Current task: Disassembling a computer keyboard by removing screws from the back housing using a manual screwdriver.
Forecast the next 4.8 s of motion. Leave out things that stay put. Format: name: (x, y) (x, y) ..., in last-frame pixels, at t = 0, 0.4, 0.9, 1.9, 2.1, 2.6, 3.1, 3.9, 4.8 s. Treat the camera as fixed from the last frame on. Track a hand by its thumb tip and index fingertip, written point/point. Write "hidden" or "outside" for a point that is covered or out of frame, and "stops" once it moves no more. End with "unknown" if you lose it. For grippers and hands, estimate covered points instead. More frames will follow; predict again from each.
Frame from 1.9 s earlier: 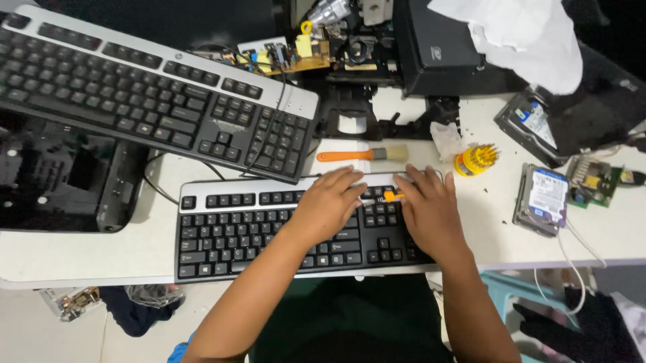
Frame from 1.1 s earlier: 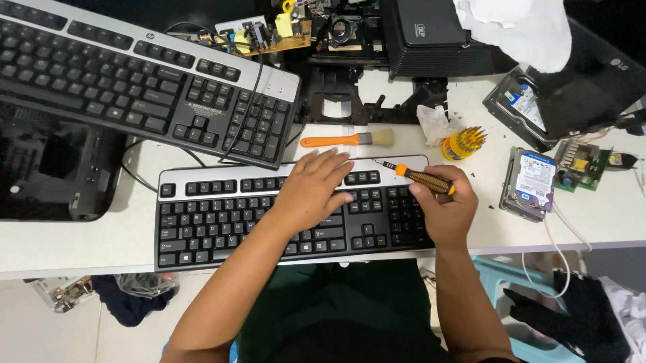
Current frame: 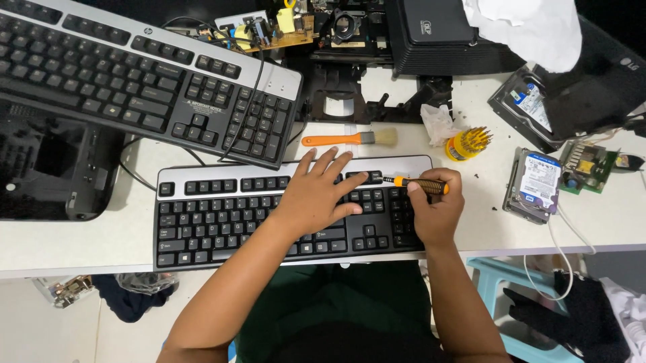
orange and black screwdriver: (416, 185) (417, 182) (416, 181) (415, 186) (417, 184) (409, 189) (307, 172) (303, 168) (305, 167)
left hand: (365, 211)/(363, 177) (361, 210)/(355, 169) (361, 209)/(361, 175) (362, 207)/(358, 180) (364, 207)/(364, 175) (368, 211)/(370, 163) (323, 177)/(323, 171) (318, 173)/(318, 171) (315, 172)/(316, 171)
right hand: (415, 179)/(429, 178) (417, 177)/(430, 176) (417, 177)/(431, 176) (413, 180)/(428, 183) (413, 178)/(429, 180) (399, 192)/(421, 185) (375, 211)/(392, 167) (355, 210)/(381, 174) (333, 218)/(349, 178)

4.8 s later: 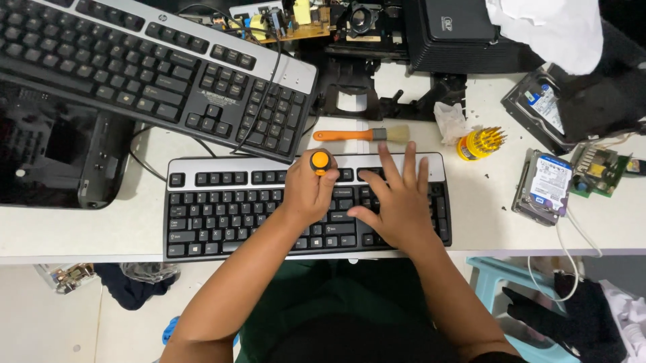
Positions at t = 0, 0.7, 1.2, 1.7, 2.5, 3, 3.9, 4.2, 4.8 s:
orange and black screwdriver: (321, 162) (363, 151) (362, 150) (362, 150) (375, 172) (383, 196) (386, 205) (387, 207) (395, 209)
left hand: (332, 168)/(332, 167) (357, 170)/(349, 163) (357, 168)/(349, 160) (358, 168)/(349, 160) (361, 181)/(360, 169) (361, 191)/(370, 186) (353, 183)/(367, 176) (355, 183)/(364, 166) (358, 184)/(366, 168)
right hand: (345, 215)/(362, 175) (360, 209)/(378, 172) (373, 197)/(402, 168) (365, 205)/(383, 162) (364, 205)/(384, 160) (368, 210)/(386, 156) (376, 217)/(376, 180) (377, 216)/(378, 181) (383, 212)/(385, 184)

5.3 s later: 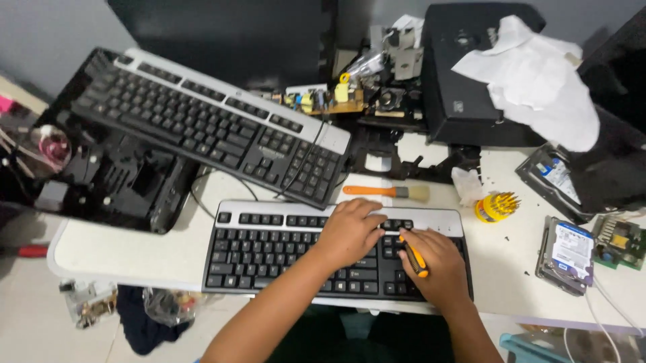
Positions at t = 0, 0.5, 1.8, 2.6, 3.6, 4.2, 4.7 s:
orange and black screwdriver: (414, 255) (410, 254) (461, 247) (455, 265) (460, 263) (503, 280) (467, 289)
left hand: (383, 233)/(387, 218) (379, 230)/(384, 212) (383, 224)/(380, 199) (387, 215)/(384, 205) (431, 207)/(424, 200) (241, 292)/(226, 250) (248, 287)/(245, 241)
right hand: (401, 252)/(401, 232) (398, 248)/(397, 229) (438, 240)/(444, 220) (442, 257)/(446, 242) (445, 254)/(449, 236) (486, 263)/(490, 259) (445, 302)/(463, 284)

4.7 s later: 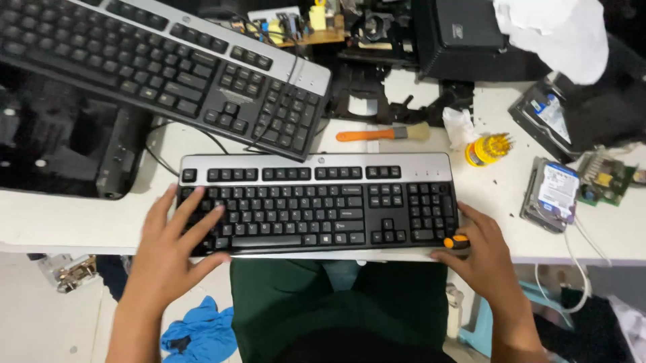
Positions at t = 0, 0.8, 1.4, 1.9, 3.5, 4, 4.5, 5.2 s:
orange and black screwdriver: (457, 241) (454, 242) (461, 244) (448, 247) (481, 191) (517, 239) (429, 213) (456, 224)
black and silver keyboard: (318, 205) (321, 205) (319, 203) (316, 203) (288, 162) (252, 174) (232, 181) (327, 198)
black and silver keyboard with sticker: (167, 69) (145, 45) (154, 48) stops
left hand: (230, 257)/(221, 209) (263, 72)/(289, 34) (300, 139)/(297, 87) (255, 272)/(281, 205) (194, 153)/(178, 131) unknown
right hand: (434, 255)/(454, 236) (432, 248)/(451, 241) (437, 249)/(460, 240) (450, 239)/(452, 229) (456, 169)/(460, 152) (479, 214)/(477, 187) (444, 221)/(431, 205) (461, 222)/(460, 191)

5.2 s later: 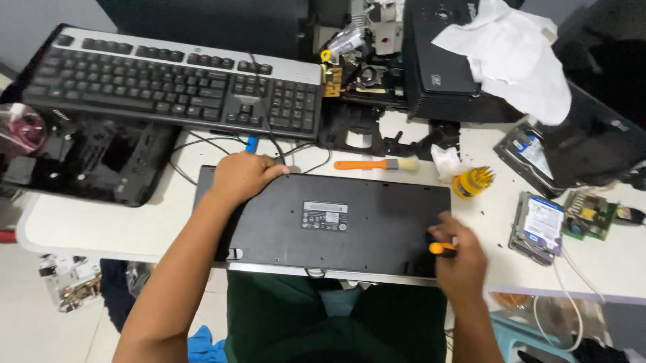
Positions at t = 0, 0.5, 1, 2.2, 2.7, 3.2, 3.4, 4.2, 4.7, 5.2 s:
orange and black screwdriver: (443, 249) (404, 210) (397, 192) (509, 274) hidden hidden hidden (403, 220) (400, 221) (399, 224)
black and silver keyboard: (323, 221) (322, 221) (321, 216) (391, 243) (411, 171) (356, 227) (331, 225) (313, 219) (313, 220) (314, 226)
left hand: (289, 169)/(274, 175) (277, 157)/(267, 172) (262, 159)/(248, 170) (269, 230)/(269, 213) (208, 182)/(210, 186) (239, 176)/(227, 153) (231, 185)/(206, 166) (300, 211)/(261, 161) (339, 233)/(333, 201) (346, 229)/(343, 202)
right hand: (448, 248)/(445, 217) (398, 196)/(398, 195) (394, 173)/(398, 173) (532, 220)/(494, 231) (571, 194)/(565, 184) (466, 200)/(471, 187) (416, 182)/(417, 176) (400, 219)/(397, 211) (396, 211)/(395, 213) (377, 225)/(385, 207)

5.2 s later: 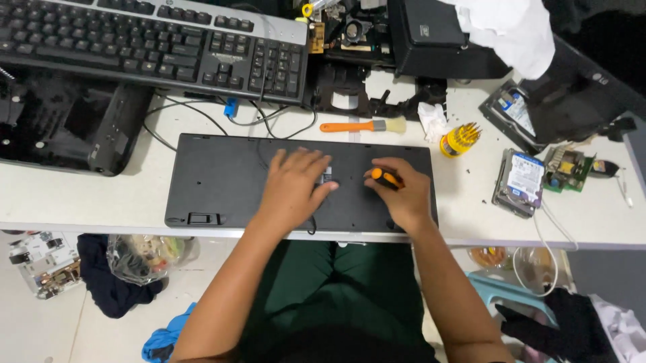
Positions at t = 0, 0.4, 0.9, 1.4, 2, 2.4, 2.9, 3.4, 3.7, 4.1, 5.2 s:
orange and black screwdriver: (387, 178) (370, 166) (379, 161) (381, 164) (384, 168) (382, 168) (379, 168) (385, 167) (387, 170) (368, 183) (388, 185)
small metal screwdriver bit: hidden (342, 165) (333, 171) (330, 174) (334, 167) (323, 165) (332, 162) (335, 162) (343, 168) hidden hidden
left hand: (334, 186)/(330, 159) (335, 168)/(335, 158) (325, 167)/(325, 166) (323, 161)/(324, 175) (333, 168)/(328, 164) (325, 168)/(323, 155) (330, 164)/(336, 156) (325, 162)/(328, 159) (337, 168)/(339, 165) (341, 170)/(344, 170) (364, 156)/(370, 151)
right hand: (365, 180)/(372, 162) (345, 163)/(358, 153) (402, 144)/(363, 151) (396, 149)/(363, 157) (368, 158)/(363, 155) (363, 161)/(362, 154) (364, 157)/(359, 157) (386, 148)/(362, 156) (359, 159)/(357, 156) (345, 172)/(342, 165) (372, 170)/(369, 169)

